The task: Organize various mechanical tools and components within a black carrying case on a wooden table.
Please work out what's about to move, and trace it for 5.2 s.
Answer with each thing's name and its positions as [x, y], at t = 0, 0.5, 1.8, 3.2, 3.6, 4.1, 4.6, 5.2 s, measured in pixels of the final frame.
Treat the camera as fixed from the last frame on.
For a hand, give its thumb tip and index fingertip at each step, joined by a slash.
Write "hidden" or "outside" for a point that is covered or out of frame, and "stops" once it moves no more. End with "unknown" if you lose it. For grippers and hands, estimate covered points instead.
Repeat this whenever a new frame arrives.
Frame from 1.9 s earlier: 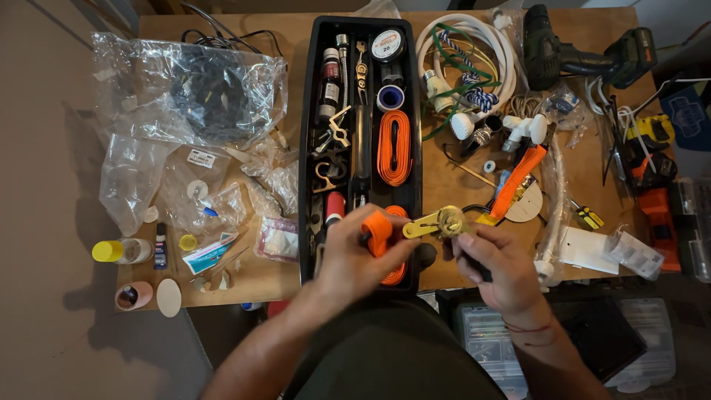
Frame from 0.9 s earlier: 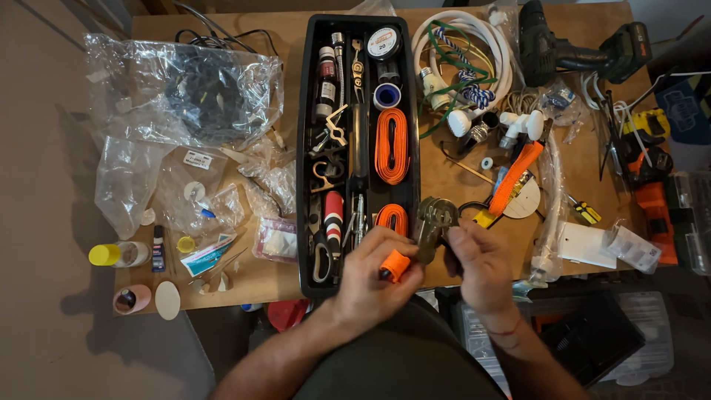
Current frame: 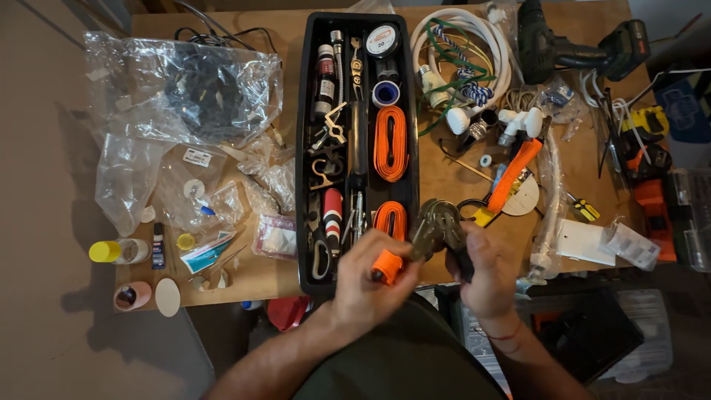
metal ratchet with short orange strap and hook: [428, 233] [417, 232] [490, 201] [368, 88] [361, 93] [362, 73] stops
left hand: [416, 264]/[409, 251] [390, 248]/[386, 240] [421, 266]/[403, 222] [389, 188]/[381, 160] [387, 179]/[368, 152] [409, 227]/[392, 187] [433, 225]/[413, 177] [450, 253]/[432, 199]
right hand: [477, 236]/[445, 243] [473, 241]/[454, 258] [510, 184]/[524, 159] [343, 54]/[363, 23] [327, 62]/[341, 29] [372, 37]/[377, 32] [481, 154]/[475, 152] [533, 144]/[559, 129]

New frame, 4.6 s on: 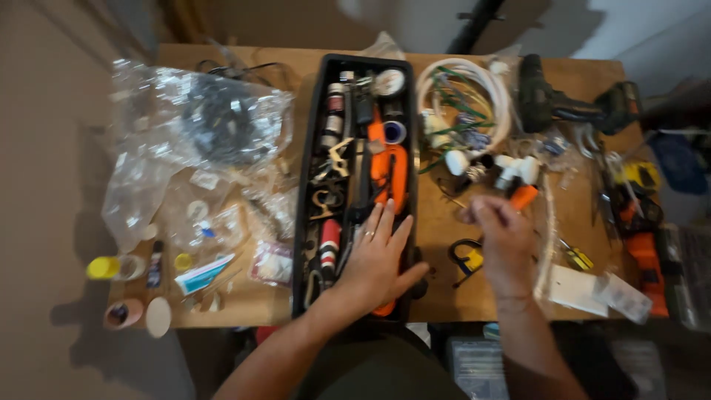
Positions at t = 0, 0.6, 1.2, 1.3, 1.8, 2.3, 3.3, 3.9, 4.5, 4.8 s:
metal ratchet with short orange strap and hook: [522, 197] [522, 197] [535, 212] [539, 211] [596, 217] [437, 199] [373, 151] [383, 155] [396, 149] [396, 147]
left hand: [426, 267]/[410, 217] [441, 295]/[427, 240] [411, 292]/[412, 265] [409, 288]/[411, 264] [388, 279]/[391, 259] [416, 285]/[419, 257] [392, 237]/[387, 201] [390, 138]/[385, 113] [413, 139]/[412, 105] [415, 122]/[401, 82]
right hand: [475, 202]/[469, 198] [525, 194]/[551, 181] [546, 203]/[548, 182] [550, 200]/[556, 178] [603, 224]/[649, 164] [436, 187]/[462, 131] [369, 122]/[379, 121] [386, 217]/[400, 192] [379, 223]/[384, 208] [383, 225]/[385, 209]

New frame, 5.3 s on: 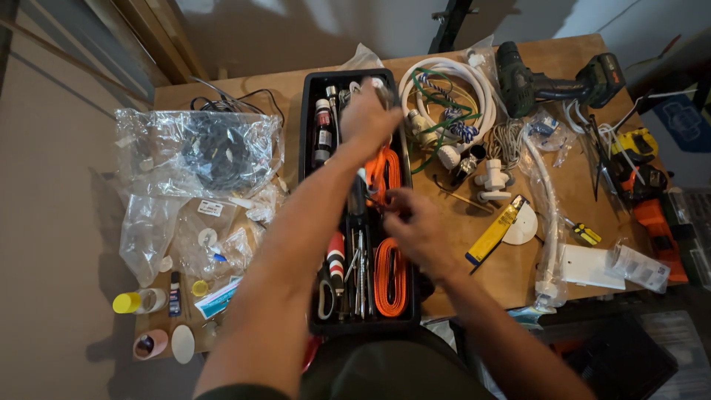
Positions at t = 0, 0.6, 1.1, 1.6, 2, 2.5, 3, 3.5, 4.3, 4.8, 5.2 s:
metal ratchet with short orange strap and hook: [375, 156] [383, 188] [370, 182] [371, 190] [372, 192] [374, 194] [380, 197] [381, 200] [375, 197] stops
left hand: [403, 119]/[377, 91] [389, 233]/[364, 205] [377, 228]/[359, 247] [382, 244]/[362, 210] [377, 243]/[369, 214] [386, 246]/[361, 215] [368, 226]/[367, 215] [385, 236]/[368, 208] [380, 237]/[366, 219] [374, 241]/[362, 219] [373, 241]/[362, 216]
right hand: [388, 218]/[386, 197] [400, 130]/[401, 118] [372, 91]/[368, 89] [368, 145]/[369, 131] [378, 199]/[376, 183] [391, 228]/[385, 185] [386, 216]/[392, 177] [395, 214]/[392, 185] [398, 199]/[389, 179] [362, 126]/[378, 105] [350, 128]/[369, 122]

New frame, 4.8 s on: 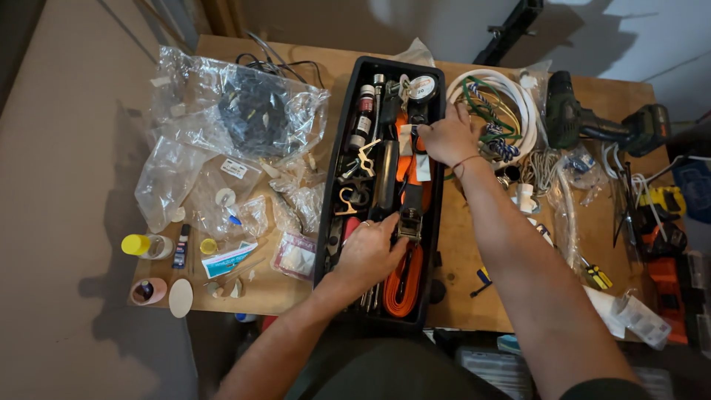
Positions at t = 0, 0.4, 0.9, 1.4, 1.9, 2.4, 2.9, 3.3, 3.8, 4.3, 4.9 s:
metal ratchet with short orange strap and hook: [412, 194] [414, 195] [414, 195] [414, 195] [414, 194] [414, 186] [435, 159] [437, 153] [433, 176] [433, 194] [430, 192]
blue and white tape roll: hidden hidden hidden hidden [429, 123] [467, 119] [487, 173] [476, 196] [486, 207] [481, 216] [481, 224]
left hand: [408, 241]/[398, 216] [408, 241]/[400, 213] [408, 241]/[399, 212] [407, 240]/[399, 212] [408, 240]/[400, 211] [405, 240]/[424, 205] [417, 201]/[436, 185] [420, 186]/[437, 174] [422, 238]/[454, 210] [417, 222]/[441, 211] [439, 233]/[429, 195]
right hand: [418, 122]/[437, 105] [409, 121]/[426, 120] [412, 127]/[445, 103] [409, 134]/[416, 133] [418, 117]/[432, 109] [478, 112]/[477, 104] [501, 167]/[502, 156] [488, 191]/[488, 178] [500, 203]/[501, 191] [492, 211]/[492, 197] [495, 221]/[493, 207]

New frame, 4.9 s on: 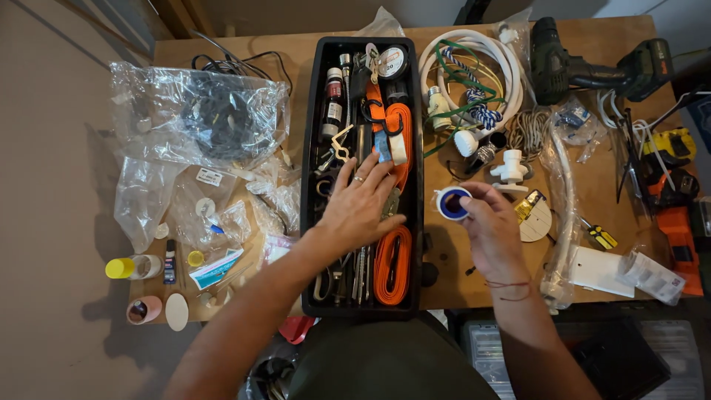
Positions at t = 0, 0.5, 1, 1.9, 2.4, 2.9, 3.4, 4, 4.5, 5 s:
metal ratchet with short orange strap and hook: [370, 91] [370, 91] [370, 91] [372, 86] [392, 56] [439, 52] [449, 58] [484, 34] [431, 190] [417, 289]
metal ratchet with short orange strap and hook: [392, 178] [394, 171] [387, 168] [374, 164] [382, 155] [384, 163] [380, 173] [365, 196] stops
blue and white tape roll: [453, 202] [440, 208] stops
left hand: [406, 219]/[393, 180] [401, 189]/[398, 160] [394, 188]/[397, 168] [381, 191]/[389, 169] [399, 197]/[397, 169] [398, 200]/[390, 169] [396, 214]/[386, 170] [421, 202]/[374, 117] [397, 284]/[401, 237] [406, 343]/[380, 343]
right hand: [462, 199]/[461, 184] [437, 202]/[442, 193] [426, 161]/[428, 144] [357, 64]/[368, 68] [392, 40]/[406, 47] [453, 51]/[444, 38] [470, 60]/[465, 37] [542, 22]/outside [429, 217]/[441, 180] [419, 345]/[440, 256]

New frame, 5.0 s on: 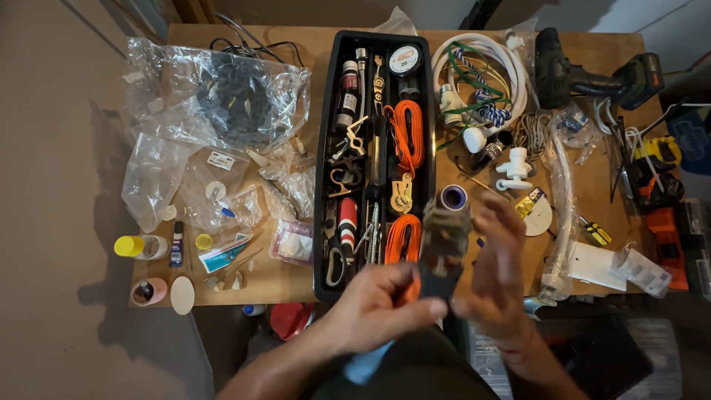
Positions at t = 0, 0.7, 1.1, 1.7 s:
metal ratchet with short orange strap and hook: [433, 272] [415, 214] [380, 236] [430, 220]
left hand: [441, 309]/[414, 311] [385, 214]/[392, 192] [386, 222]/[361, 187] [417, 225]/[403, 194]
right hand: [460, 306]/[479, 224] [424, 224]/[439, 181] [373, 269]/[387, 208] [438, 251]/[440, 219]

